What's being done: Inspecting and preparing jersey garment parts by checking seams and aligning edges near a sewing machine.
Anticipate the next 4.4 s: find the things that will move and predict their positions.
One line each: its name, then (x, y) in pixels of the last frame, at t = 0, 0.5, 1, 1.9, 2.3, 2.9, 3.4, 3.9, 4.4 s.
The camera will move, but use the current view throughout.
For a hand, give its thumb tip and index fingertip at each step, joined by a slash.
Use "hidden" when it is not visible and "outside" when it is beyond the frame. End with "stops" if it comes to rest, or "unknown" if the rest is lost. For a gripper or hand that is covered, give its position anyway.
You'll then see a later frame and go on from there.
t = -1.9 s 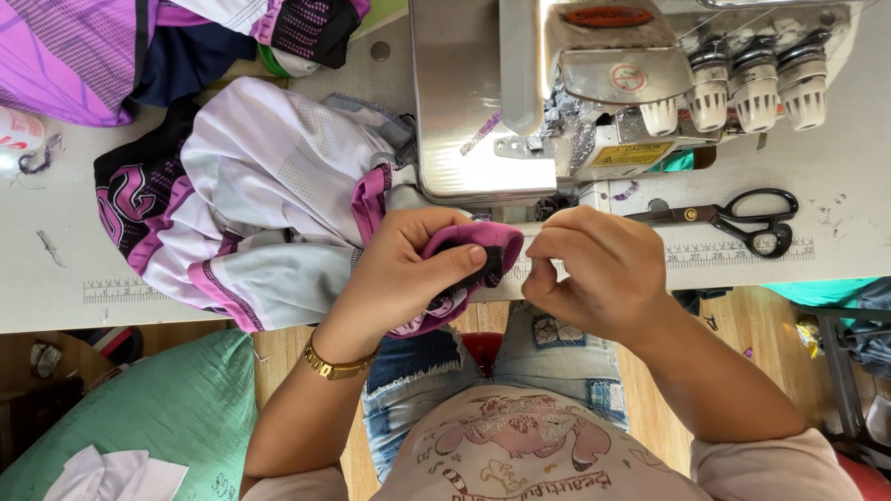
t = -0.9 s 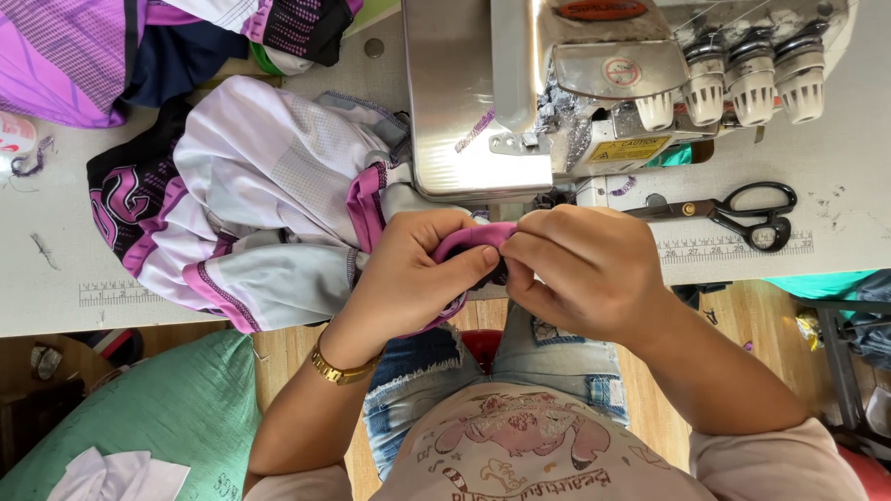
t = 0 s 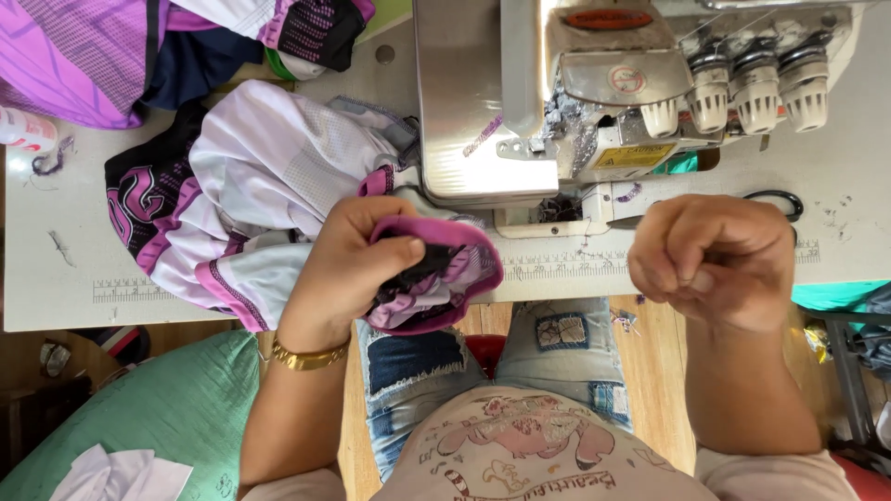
left hand: (438, 246)/(437, 255) (464, 272)/(454, 287) (468, 273)/(467, 286) (471, 303)/(483, 307) (494, 299)/(497, 287) (479, 273)/(489, 274) (468, 225)/(450, 252) (452, 223)/(443, 222) (465, 251)/(452, 238)
right hand: (653, 274)/(661, 284) (539, 240)/(529, 277) (546, 236)/(536, 263) (533, 299)/(528, 284) (524, 275)/(537, 271) (550, 263)/(552, 262) (601, 313)/(602, 326) (500, 255)/(505, 230) (499, 268)/(507, 244)

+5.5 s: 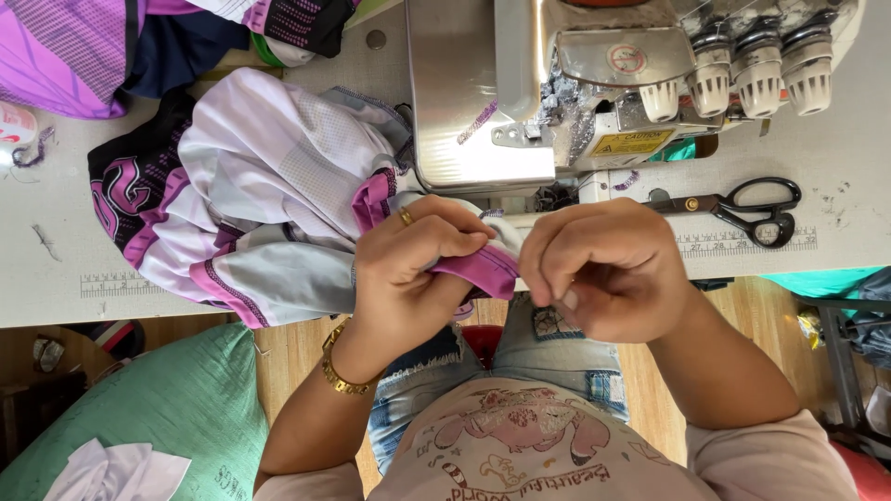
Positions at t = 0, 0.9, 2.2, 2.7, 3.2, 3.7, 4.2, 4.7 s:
left hand: (481, 240)/(474, 248) (485, 266)/(503, 265) (487, 249)/(485, 240) (423, 260)/(380, 294) (426, 250)/(427, 250) (426, 280)/(428, 291) (473, 277)/(477, 275) (479, 281)/(488, 290)
right hand: (562, 293)/(566, 302) (613, 238)/(603, 252) (543, 186)/(577, 240) (668, 183)/(684, 230) (512, 224)/(510, 222) (540, 269)/(555, 268) (508, 299)/(508, 269) (525, 252)/(528, 264)

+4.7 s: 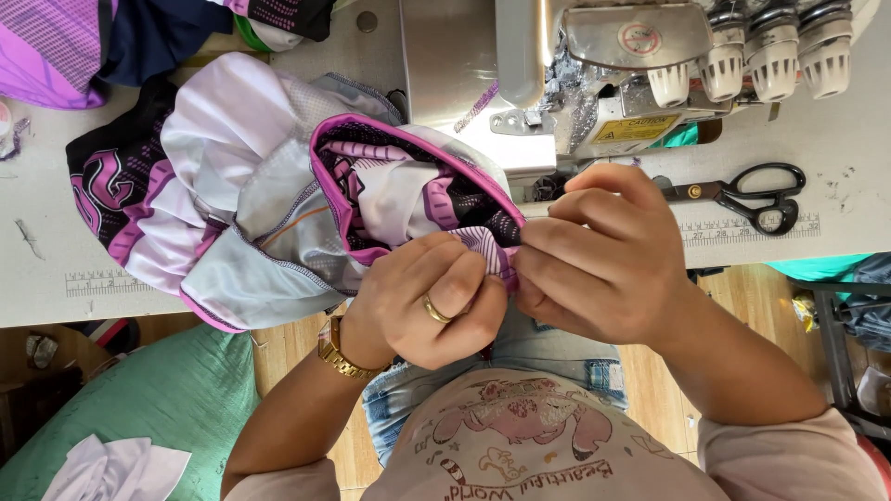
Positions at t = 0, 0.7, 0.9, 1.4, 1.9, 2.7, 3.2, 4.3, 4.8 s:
white, purple and black jersey with pink trim: (292, 195) (291, 189) (288, 191) (290, 191) (290, 192) (300, 197) (300, 197) (264, 177) (282, 190)
left hand: (479, 279)/(489, 287) (482, 282)/(490, 285) (486, 283)/(491, 285) (491, 269)/(493, 278) (474, 237)/(483, 247) (445, 263)/(443, 269) (398, 299)/(423, 306) (455, 222)/(407, 259) (463, 289)/(459, 296)
right hand: (527, 249)/(530, 260) (545, 245)/(543, 260) (528, 259)/(528, 260) (553, 240)/(550, 254) (677, 301)/(649, 316) (620, 183)/(597, 186) (632, 193)/(609, 168) (577, 234)/(546, 218) (568, 229)/(553, 222)

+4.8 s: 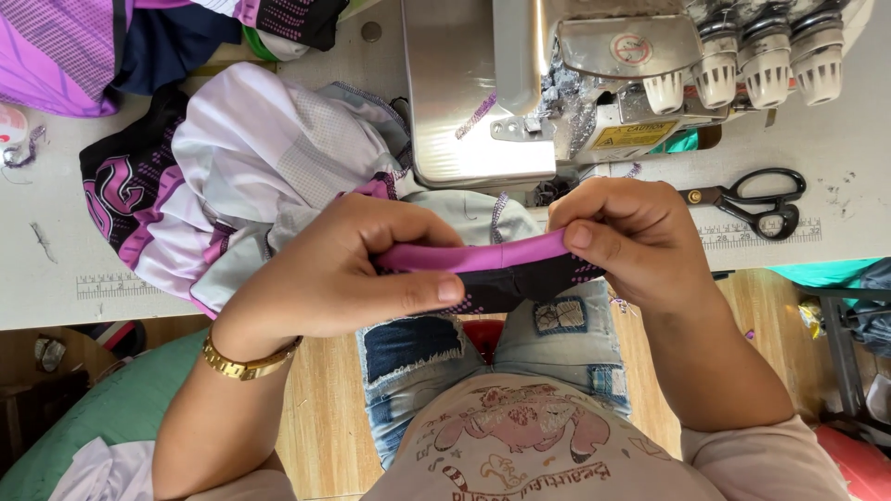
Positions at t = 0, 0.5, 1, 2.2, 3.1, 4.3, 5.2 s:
left hand: (465, 288)/(461, 295) (509, 275)/(440, 301) (516, 269)/(443, 297) (535, 268)/(462, 296) (535, 304)/(473, 304) (452, 303)/(474, 302) (513, 289)/(492, 289)
right hand: (569, 230)/(555, 224) (548, 224)/(529, 200) (537, 274)/(540, 268) (552, 282)/(559, 274) (569, 283)/(548, 223) (572, 278)/(563, 264) (534, 295)/(539, 271)

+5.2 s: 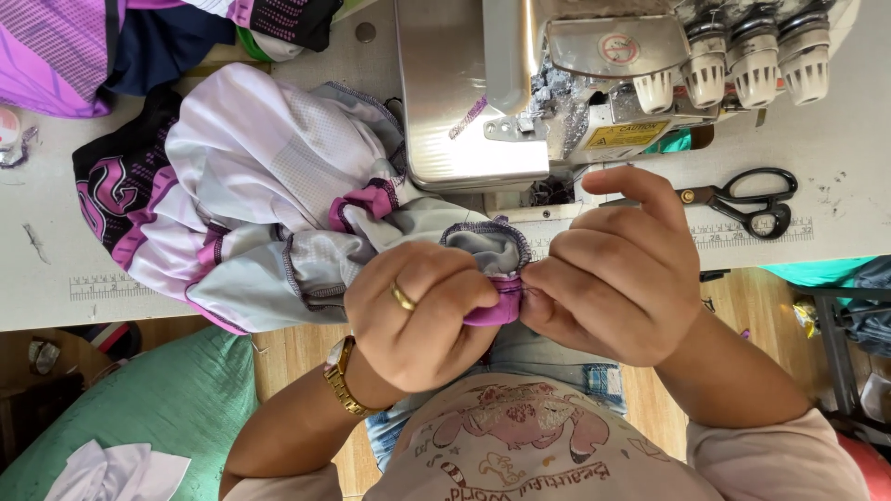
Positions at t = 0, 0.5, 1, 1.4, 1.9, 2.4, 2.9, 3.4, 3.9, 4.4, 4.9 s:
left hand: (506, 286)/(485, 287) (508, 280)/(492, 283) (520, 293)/(516, 298) (529, 311)/(496, 345) (503, 313)/(499, 313) (509, 299)/(514, 287) (495, 317)/(498, 290) (494, 273)/(483, 271) (449, 268)/(423, 279) (512, 302)/(506, 283) (483, 285)/(478, 270)
right hand: (527, 292)/(532, 269) (553, 298)/(535, 259) (560, 272)/(558, 274) (561, 311)/(571, 322) (584, 319)/(568, 335) (547, 293)/(555, 306) (661, 261)/(661, 271) (502, 264)/(551, 274) (534, 250)/(550, 270) (531, 298)/(552, 284) (531, 255)/(590, 287)

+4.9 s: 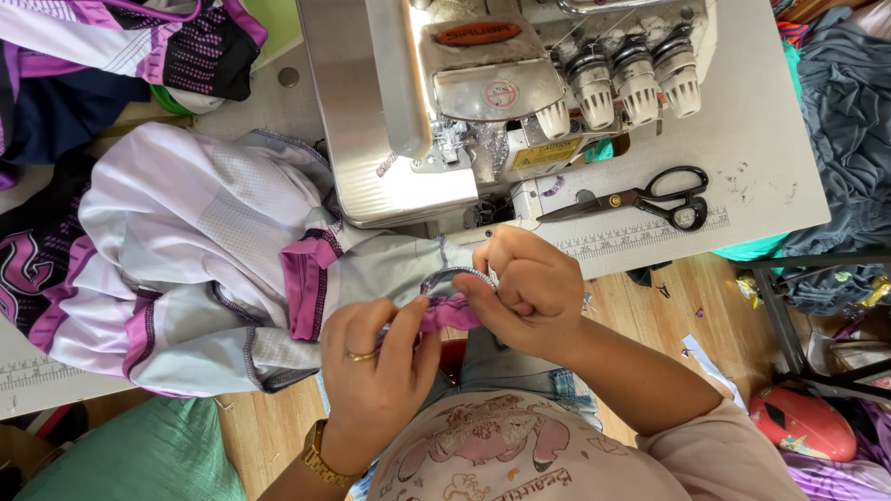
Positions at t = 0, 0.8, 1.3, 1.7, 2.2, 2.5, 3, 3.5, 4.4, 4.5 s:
white, purple and black jersey with pink trim: (216, 262) (218, 264) (215, 263) (222, 259) (238, 236) (225, 257) (225, 264) (207, 267) (196, 272) (199, 270)
left hand: (429, 317)/(421, 303) (384, 336)/(341, 334) (427, 308)/(432, 300) (416, 349)/(398, 335) (282, 295)/(259, 229) (484, 323)/(477, 314) (461, 312)/(443, 332) (441, 345)/(422, 307) (352, 344)/(361, 339) (323, 310)/(333, 315)
right hand: (465, 284)/(526, 307) (512, 241)/(530, 300) (445, 273)/(499, 308) (517, 254)/(545, 304) (553, 260)/(579, 324) (480, 298)/(526, 341) (533, 243)/(552, 301) (456, 374)/(457, 283) (467, 362)/(486, 332) (492, 301)/(484, 297)

